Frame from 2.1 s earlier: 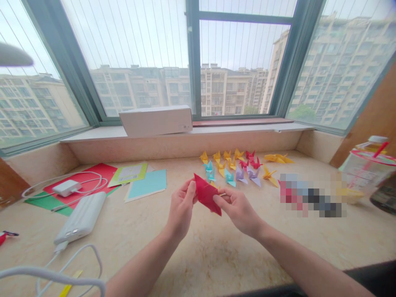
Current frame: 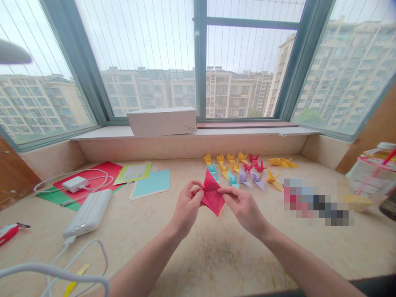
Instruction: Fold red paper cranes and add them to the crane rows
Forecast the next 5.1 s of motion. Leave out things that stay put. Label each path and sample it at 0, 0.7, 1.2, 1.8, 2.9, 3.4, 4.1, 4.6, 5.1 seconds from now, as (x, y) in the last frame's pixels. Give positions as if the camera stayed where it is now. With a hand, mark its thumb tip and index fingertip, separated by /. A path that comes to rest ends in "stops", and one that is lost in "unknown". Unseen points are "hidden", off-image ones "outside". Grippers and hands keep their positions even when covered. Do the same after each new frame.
partly folded red origami paper: (212, 194) (213, 188) (219, 200) (214, 205) (219, 199) (220, 199) (221, 200) (213, 198) (216, 199)
left hand: (207, 191)/(203, 189) (215, 193)/(215, 184) (220, 199)/(220, 188) (224, 208)/(221, 193) (216, 208)/(223, 194) (216, 208)/(223, 196) (224, 208)/(225, 191) (219, 203)/(221, 190) (219, 205)/(223, 191)
right hand: (223, 194)/(217, 192) (219, 203)/(210, 201) (225, 193)/(224, 193) (225, 209)/(222, 212) (226, 200)/(223, 193) (224, 200)/(224, 187) (225, 198)/(227, 193) (219, 207)/(212, 200) (225, 203)/(218, 198)

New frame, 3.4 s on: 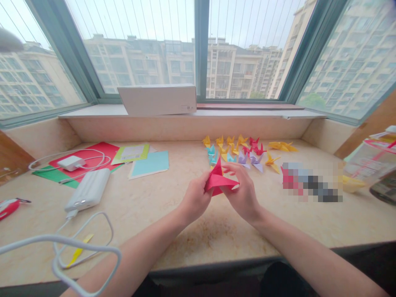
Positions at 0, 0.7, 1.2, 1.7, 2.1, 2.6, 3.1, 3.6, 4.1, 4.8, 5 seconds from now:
partly folded red origami paper: (218, 179) (219, 179) (211, 178) (214, 179) (217, 181) (216, 181) (208, 172) (211, 172) (210, 175) (214, 180) (216, 179)
left hand: (214, 187)/(221, 176) (222, 187)/(224, 171) (217, 182)/(220, 170) (217, 184)/(222, 172) (221, 181)/(225, 172) (220, 182)/(221, 173) (212, 171)/(216, 169) (210, 171)/(215, 164) (211, 170)/(212, 165) (217, 176)/(213, 166) (218, 178)/(215, 167)
right hand: (222, 180)/(222, 167) (224, 178)/(225, 173) (217, 186)/(211, 180) (223, 182)/(216, 178) (224, 179)/(224, 176) (224, 181)/(219, 177) (223, 182)/(212, 177) (221, 183)/(211, 170) (212, 193)/(209, 176) (225, 176)/(223, 169) (226, 175)/(223, 170)

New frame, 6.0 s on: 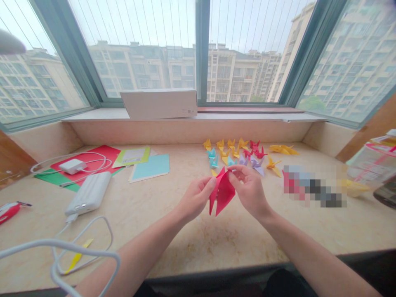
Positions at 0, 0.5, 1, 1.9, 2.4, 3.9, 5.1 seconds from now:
partly folded red origami paper: (222, 190) (218, 189) (224, 192) (219, 185) (219, 186) (222, 177) (222, 179)
left hand: (220, 179)/(227, 186) (220, 180)/(221, 182) (223, 187)/(225, 188) (219, 182)/(217, 179) (218, 181)/(219, 181) (210, 172)/(209, 173) (223, 189)/(225, 177)
right hand: (229, 173)/(228, 170) (225, 176)/(224, 169) (225, 175)/(224, 176) (220, 180)/(219, 179) (220, 179)/(222, 179) (230, 176)/(223, 173) (230, 185)/(229, 185)

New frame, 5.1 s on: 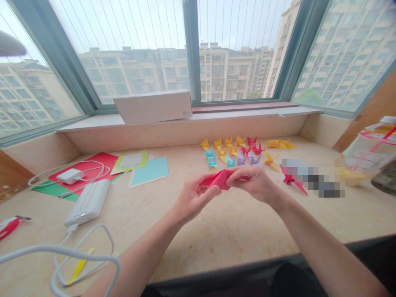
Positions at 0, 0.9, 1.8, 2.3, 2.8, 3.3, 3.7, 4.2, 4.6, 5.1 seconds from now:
partly folded red origami paper: (220, 179) (225, 182) (225, 183) (223, 183) (227, 189) (227, 190) (226, 190) (222, 186) (224, 189) (217, 178)
left hand: (220, 188)/(222, 176) (220, 184)/(221, 182) (213, 176)/(215, 173) (212, 178)/(216, 179) (219, 182)/(223, 181) (220, 185)/(223, 186) (220, 184)/(222, 185) (209, 175)/(208, 181) (213, 179)/(212, 191) (205, 172)/(206, 185)
right hand: (228, 184)/(227, 184) (226, 174)/(223, 177) (226, 179)/(224, 177) (225, 180)/(219, 174) (221, 183)/(217, 185) (220, 185)/(218, 188) (220, 185)/(218, 189) (220, 189)/(216, 186) (223, 190)/(220, 193) (225, 179)/(222, 181)

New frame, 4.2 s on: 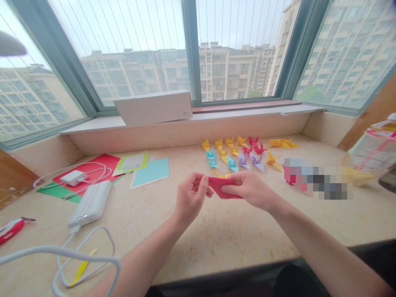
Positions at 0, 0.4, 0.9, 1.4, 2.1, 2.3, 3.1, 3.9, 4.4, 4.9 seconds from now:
partly folded red origami paper: (223, 187) (224, 190) (217, 179) (219, 162) (211, 173) (215, 179) (215, 181) (214, 183) (214, 184) (212, 186)
left hand: (209, 176)/(208, 182) (213, 180)/(213, 193) (205, 173)/(207, 186) (193, 165)/(198, 170) (210, 174)/(213, 175) (215, 178)/(212, 167) (218, 183)/(219, 182) (220, 184)/(225, 187) (218, 182)/(224, 185) (216, 181)/(223, 185)
right hand: (221, 190)/(217, 187) (223, 191)/(221, 194) (226, 180)/(223, 182) (232, 165)/(227, 165) (224, 175)/(220, 168) (220, 179)/(217, 167) (221, 180)/(220, 177) (222, 180)/(219, 178) (223, 180)/(221, 182) (223, 184)/(216, 181)

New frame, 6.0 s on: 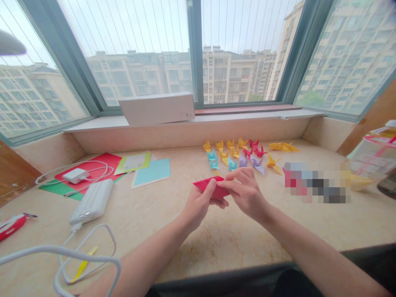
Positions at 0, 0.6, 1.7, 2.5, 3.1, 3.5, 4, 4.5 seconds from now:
partly folded red origami paper: (213, 186) (213, 188) (211, 184) (214, 186) (217, 188) (218, 181) (217, 176) (215, 174)
left hand: (217, 180)/(225, 187) (216, 179)/(224, 189) (217, 180)/(224, 185) (217, 179)/(224, 185) (221, 182)/(223, 188) (216, 178)/(220, 177) (213, 176)/(222, 178) (212, 177)/(216, 172)
right hand: (227, 185)/(216, 185) (227, 188)/(216, 188) (226, 182)/(222, 177) (222, 182)/(217, 179) (220, 185)/(217, 188) (224, 178)/(221, 178) (224, 186)/(216, 183) (223, 187)/(215, 183)

